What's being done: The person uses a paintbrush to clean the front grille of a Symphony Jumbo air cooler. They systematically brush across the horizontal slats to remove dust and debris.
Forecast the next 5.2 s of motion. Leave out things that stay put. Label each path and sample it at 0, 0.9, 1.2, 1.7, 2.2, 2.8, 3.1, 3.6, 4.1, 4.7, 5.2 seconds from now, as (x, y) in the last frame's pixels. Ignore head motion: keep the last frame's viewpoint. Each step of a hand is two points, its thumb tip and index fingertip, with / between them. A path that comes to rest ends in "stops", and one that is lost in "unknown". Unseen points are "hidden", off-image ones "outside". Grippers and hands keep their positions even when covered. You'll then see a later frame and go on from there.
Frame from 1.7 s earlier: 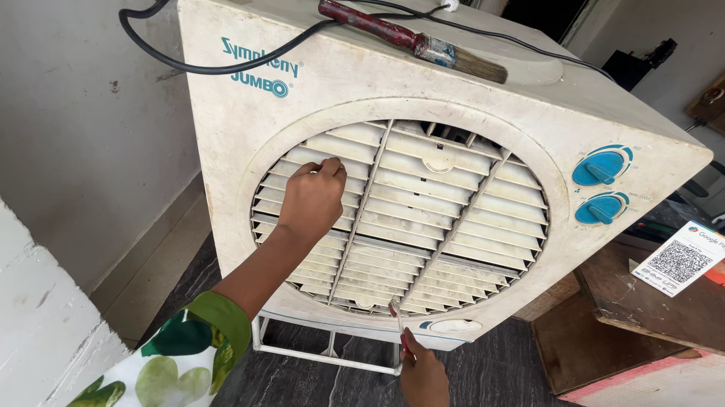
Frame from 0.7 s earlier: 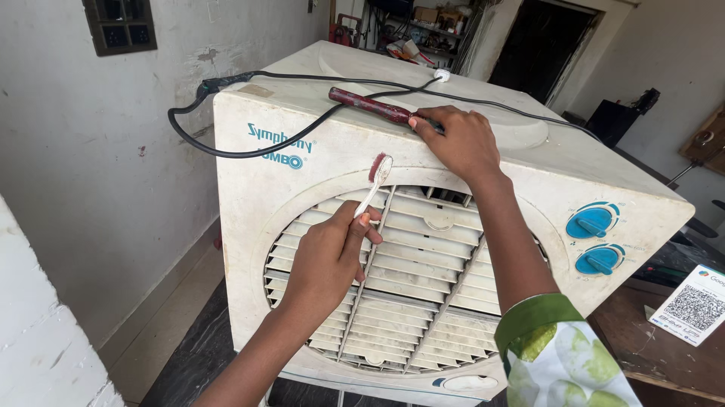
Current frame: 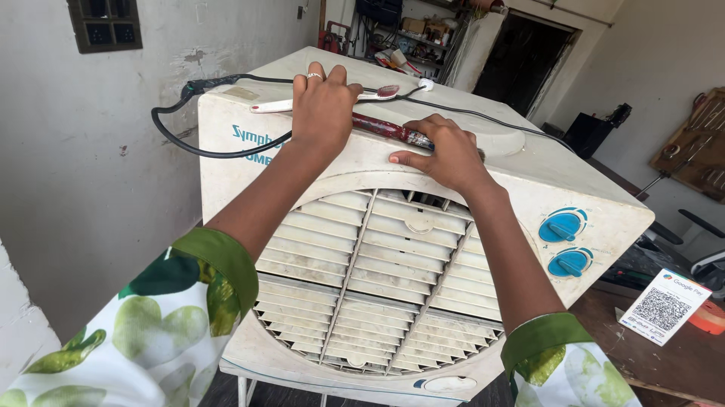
red and white toothbrush: (324, 102) (342, 104) stops
paintbrush with dark red handle: (402, 135) (515, 253) (467, 290) (404, 334) (395, 397) (448, 327) (404, 304) (387, 341) (332, 329) (332, 280) (337, 322)
left hand: (351, 99)/(362, 91) (424, 214)/(436, 163) (398, 278)/(403, 264) (371, 271)/(392, 269) (388, 168)/(383, 108) (384, 171)/(375, 126) (381, 170)/(374, 126) (382, 171)/(374, 128) (381, 164)/(374, 117) (378, 165)/(378, 122) (377, 164)/(377, 126)
right hand: (390, 165)/(409, 135) (484, 274)/(495, 257) (468, 296)/(486, 267) (394, 377)/(409, 333) (397, 405)/(404, 378) (441, 353)/(445, 331) (404, 321)/(403, 299) (390, 373)/(390, 335) (338, 365)/(339, 342) (335, 339)/(340, 304) (332, 373)/(341, 327)

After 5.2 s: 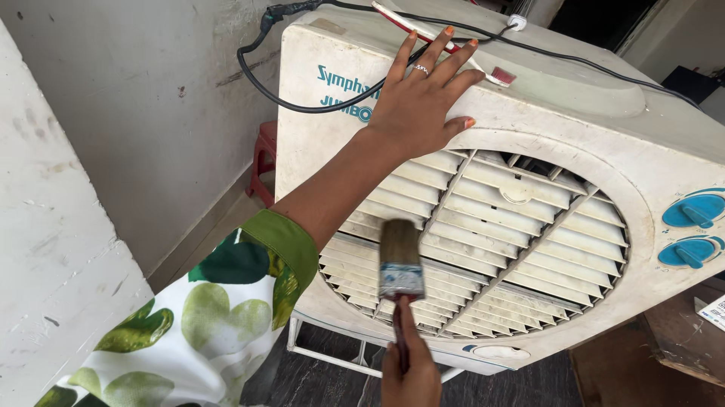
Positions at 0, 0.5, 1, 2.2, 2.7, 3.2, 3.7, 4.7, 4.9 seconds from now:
paintbrush with dark red handle: (402, 296) (414, 271) (393, 259) (392, 265) (392, 263) (386, 265) (382, 248) (377, 297) (377, 288)
left hand: (469, 124)/(476, 77) (467, 130)/(486, 72) (391, 245)/(365, 239) (389, 239)/(383, 241) (389, 243)/(382, 247) (381, 241)/(378, 245) (375, 234)/(372, 239) (377, 277)/(361, 271) (372, 271)/(366, 268)
right hand: (394, 346)/(407, 302) (399, 302)/(407, 268) (383, 286)/(389, 256) (379, 272)/(386, 259) (384, 285)/(387, 269) (377, 280)/(381, 262) (378, 273)/(375, 255) (358, 314)/(368, 299) (357, 308)/(363, 294)

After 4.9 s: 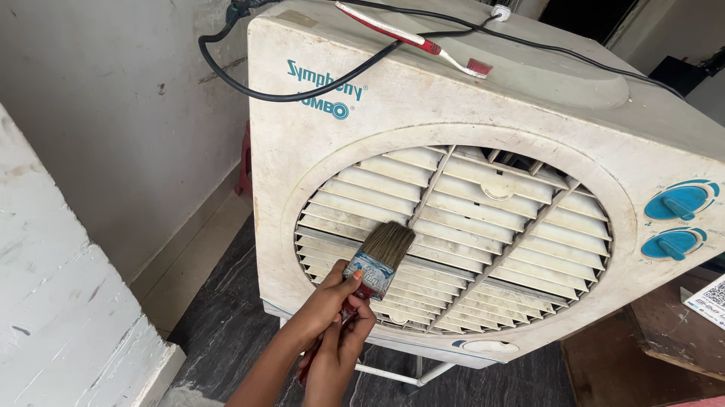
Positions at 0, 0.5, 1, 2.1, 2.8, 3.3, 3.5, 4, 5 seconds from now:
paintbrush with dark red handle: (360, 291) (345, 264) (357, 285) (350, 259) (347, 257) (366, 253) (361, 254) (333, 251) (445, 291)
left hand: (355, 273)/(351, 269) (340, 246)/(340, 254) (354, 259)/(347, 259) (348, 241)/(347, 250) (348, 248)/(341, 254) (363, 242)/(351, 247) (359, 240)/(349, 247) (331, 245)/(326, 252) (418, 201)/(412, 129)
right hand: (338, 313)/(344, 298) (336, 291)/(335, 273) (342, 296)/(343, 283) (336, 290)/(333, 273) (345, 303)/(339, 277) (350, 286)/(347, 268) (357, 283)/(353, 270) (324, 294)/(318, 279) (444, 328)/(462, 303)

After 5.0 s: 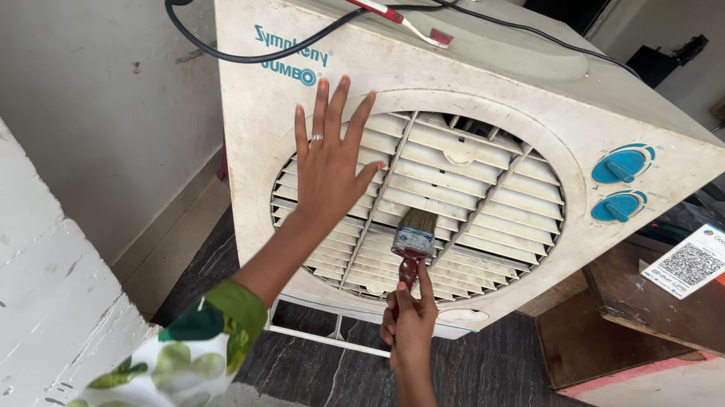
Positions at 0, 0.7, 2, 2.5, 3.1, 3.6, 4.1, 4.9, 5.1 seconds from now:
paintbrush with dark red handle: (411, 256) (376, 260) (385, 274) (311, 252) (340, 264) (349, 268) (324, 249) (371, 273) (328, 247)
left hand: (381, 169)/(369, 99) (372, 136)/(395, 32) (347, 142)/(401, 43) (345, 140)/(397, 42) (349, 151)/(399, 53) (342, 125)/(400, 54) (342, 122)/(401, 54) (340, 127)/(400, 65) (338, 124)/(400, 64)
right hand: (410, 288)/(428, 266) (388, 299)/(397, 269) (383, 311)/(388, 298) (319, 286)/(323, 278) (321, 285)/(327, 282) (331, 300)/(341, 293) (317, 283)/(328, 277) (372, 310)/(379, 290) (322, 276)/(340, 257)

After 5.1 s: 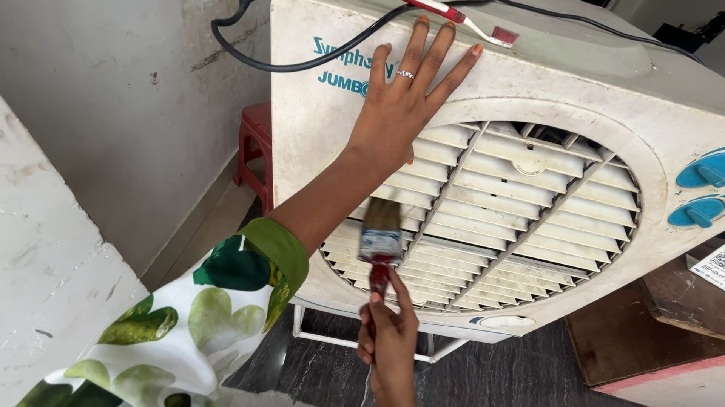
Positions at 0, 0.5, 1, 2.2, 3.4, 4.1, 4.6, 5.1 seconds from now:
paintbrush with dark red handle: (379, 259) (352, 253) (347, 248) (504, 251) (498, 263) (530, 254) (519, 251) (543, 272)
left hand: (389, 123)/(473, 51) (399, 140)/(468, 49) (407, 151)/(472, 50) (386, 141)/(455, 30) (390, 143)/(434, 42) (395, 147)/(432, 48) (407, 129)/(394, 76) (406, 129)/(418, 55)
right hand: (378, 292)/(393, 269) (352, 289)/(361, 261) (355, 289)/(368, 256) (505, 285)/(515, 256) (518, 304)/(515, 260) (543, 290)/(535, 249) (531, 287)/(521, 248) (531, 296)/(538, 264)

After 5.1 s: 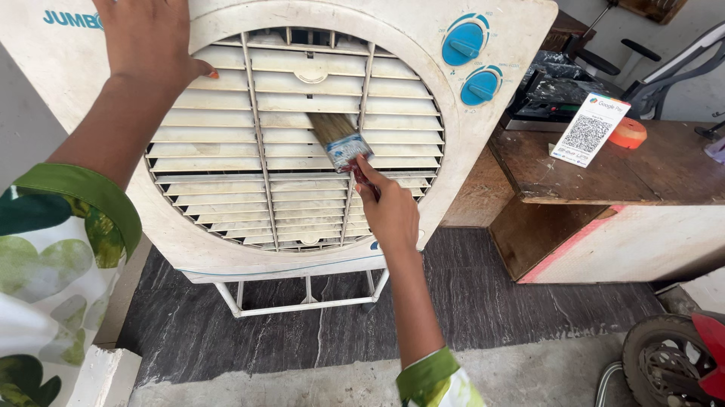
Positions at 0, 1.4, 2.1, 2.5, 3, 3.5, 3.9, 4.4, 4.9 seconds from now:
paintbrush with dark red handle: (355, 165) (319, 168) (294, 204) (289, 206) (366, 210) (365, 199) (382, 207) (406, 194) (407, 202)
right hand: (349, 189)/(350, 160) (322, 197)/(318, 168) (315, 231)/(314, 200) (309, 232)/(311, 200) (351, 234)/(363, 210) (372, 229)/(384, 206) (399, 233)/(406, 208) (402, 221)/(414, 202) (395, 227)/(408, 205)

